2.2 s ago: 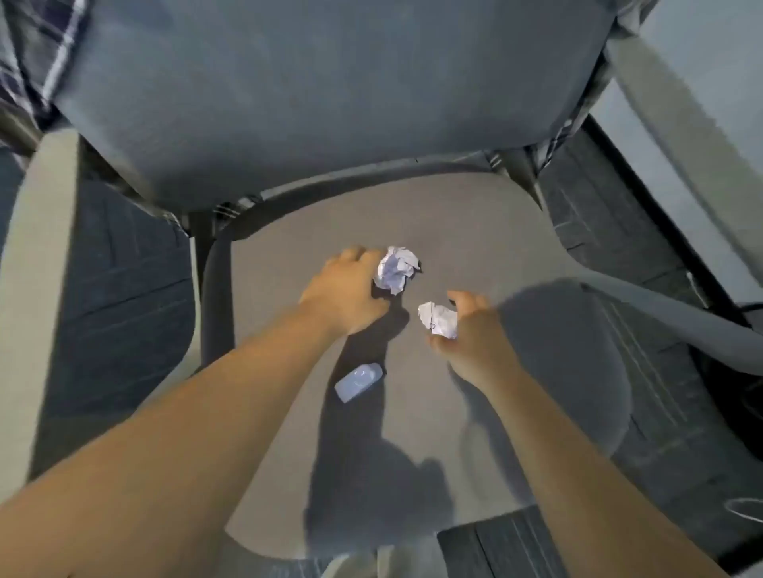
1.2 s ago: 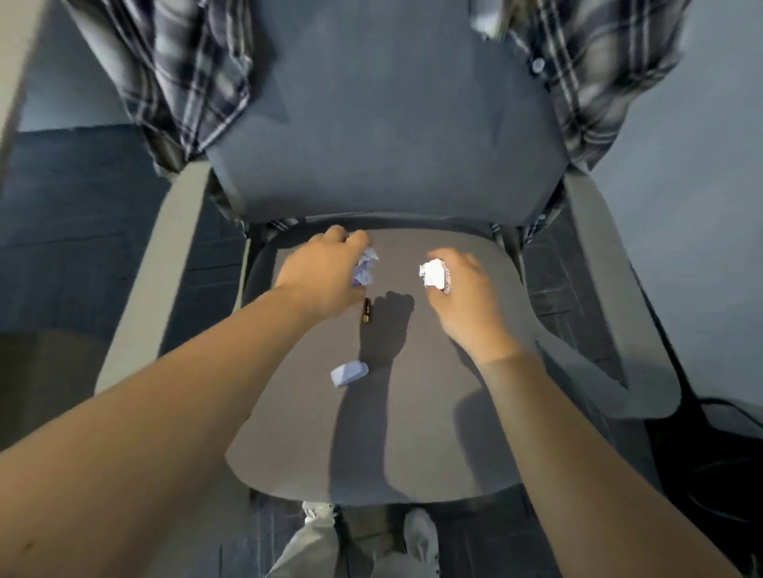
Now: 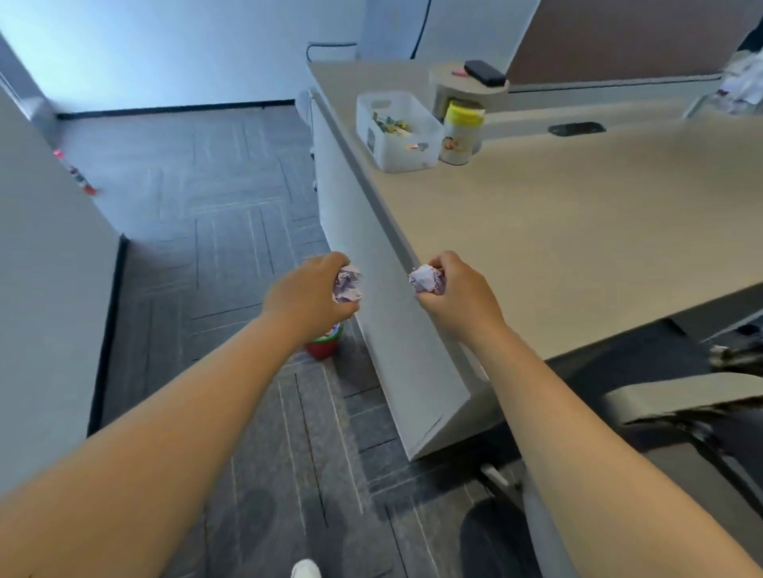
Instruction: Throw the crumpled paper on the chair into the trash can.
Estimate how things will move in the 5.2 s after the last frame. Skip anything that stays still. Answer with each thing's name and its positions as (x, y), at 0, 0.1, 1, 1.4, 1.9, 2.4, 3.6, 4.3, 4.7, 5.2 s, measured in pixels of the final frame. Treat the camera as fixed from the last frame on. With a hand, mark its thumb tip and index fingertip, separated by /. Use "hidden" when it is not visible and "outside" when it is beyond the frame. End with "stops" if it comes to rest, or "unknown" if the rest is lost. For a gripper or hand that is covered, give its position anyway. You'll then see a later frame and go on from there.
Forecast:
crumpled paper ball: (347, 285) (310, 289) (308, 306) (307, 305) (307, 305) (307, 305) hidden hidden hidden hidden
crumpled paper ball: (427, 279) (381, 278) (332, 276) (327, 277) (290, 252) hidden hidden hidden hidden hidden
left hand: (362, 300)/(349, 260) (317, 299)/(304, 263) (303, 283)/(291, 268) (290, 284)/(283, 281) (265, 236)/(264, 234) (190, 109)/(190, 105) (218, 13)/(222, 13) (289, 51)/(292, 53) (305, 78)/(310, 79) (317, 89)/(323, 90)
right hand: (416, 286)/(425, 271) (372, 284)/(382, 272) (329, 280)/(332, 276) (327, 282)/(329, 277) (294, 240)/(300, 236) (228, 115)/(234, 114) (253, 19)/(263, 22) (304, 56)/(311, 61) (317, 81)/(325, 82) (327, 95)/(333, 96)

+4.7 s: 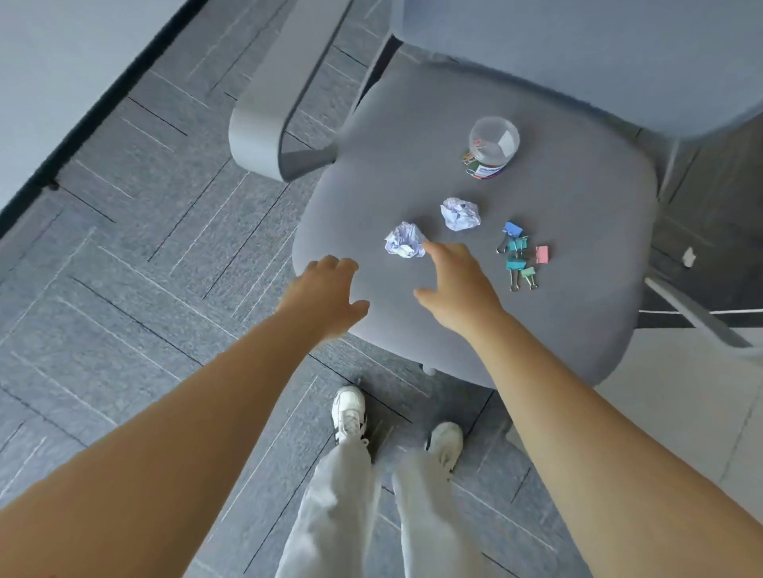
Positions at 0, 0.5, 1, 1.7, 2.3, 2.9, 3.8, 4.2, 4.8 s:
crumpled paper ball: (405, 240) (427, 252) (534, 240) outside hidden hidden outside outside outside
crumpled paper ball: (460, 213) (460, 213) (461, 227) (633, 147) hidden hidden outside outside hidden
left hand: (364, 298)/(353, 260) (380, 262)/(372, 228) (456, 242)/(470, 215) (648, 147)/(669, 114) unknown
right hand: (422, 285)/(423, 241) (428, 260)/(433, 239) (527, 247)/(539, 231) outside unknown

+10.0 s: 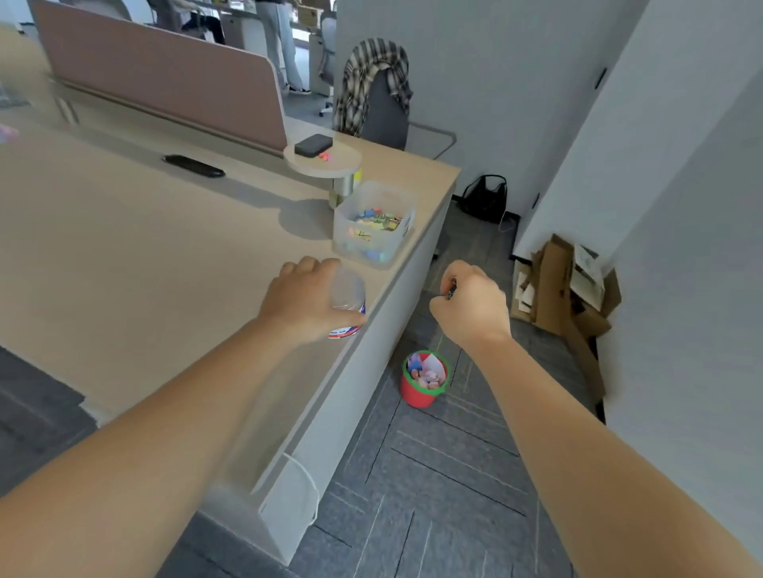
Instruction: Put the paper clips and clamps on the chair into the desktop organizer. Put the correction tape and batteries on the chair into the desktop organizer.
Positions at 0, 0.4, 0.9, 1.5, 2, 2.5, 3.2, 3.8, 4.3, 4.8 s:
bunch of colored binder clips: (452, 290) (463, 217) (452, 188) (396, 181) (393, 203) hidden hidden hidden hidden hidden
clear tub of paper clips: (345, 303) (374, 213) (382, 197) (368, 225) stops
left hand: (363, 314)/(340, 261) (390, 210)/(362, 181) (397, 202)/(375, 175) (375, 195)/(362, 190) (367, 186)/(357, 184) (429, 151)/(420, 149) (544, 167)/(535, 168) (490, 134)/(483, 136) (442, 146)/(434, 149) (420, 179)/(408, 179)
right hand: (447, 299)/(444, 293) (460, 225)/(460, 220) (444, 195)/(446, 190) (388, 187)/(391, 183) (369, 175)/(365, 182) (452, 153)/(448, 159) (573, 167)/(570, 177) (517, 130)/(515, 136) (463, 134)/(461, 139) (428, 166)/(426, 170)

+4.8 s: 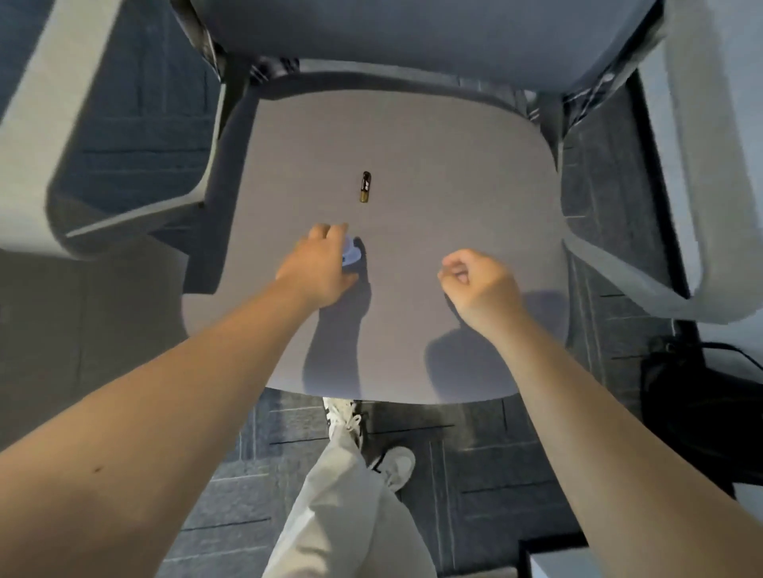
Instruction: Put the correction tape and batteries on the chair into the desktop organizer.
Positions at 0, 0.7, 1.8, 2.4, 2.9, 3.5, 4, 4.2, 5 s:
pale blue correction tape: (349, 253) (302, 182) hidden hidden hidden hidden hidden hidden hidden
left hand: (353, 274)/(339, 230) (301, 174)/(287, 180) unknown
right hand: (442, 270)/(440, 266) (370, 188)/(382, 186) unknown

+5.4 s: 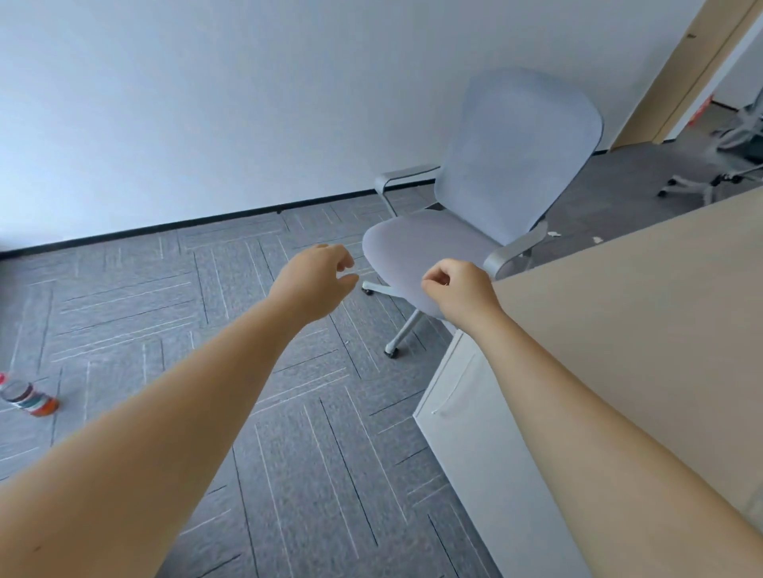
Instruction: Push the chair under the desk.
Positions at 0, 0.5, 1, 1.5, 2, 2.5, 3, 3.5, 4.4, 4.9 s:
gray office chair: (477, 220) (477, 220) (477, 220) (477, 220) (461, 195) (439, 188) (409, 112) (418, 96) (428, 92) (432, 88)
left hand: (353, 269)/(348, 259) (334, 164)/(331, 161) (326, 115)/(327, 115) (352, 112)/(354, 115) (385, 142)/(388, 146) (386, 149)/(392, 154) (389, 108)/(396, 114) (435, 74)/(444, 78) (461, 82)/(477, 75) (455, 79)/(471, 73)
right hand: (430, 278)/(422, 283) (393, 173)/(391, 181) (376, 131)/(375, 138) (389, 134)/(386, 125) (404, 166)/(418, 176) (396, 179)/(412, 181) (402, 109)/(412, 117) (444, 70)/(451, 78) (432, 78)/(429, 76) (435, 79)/(434, 73)

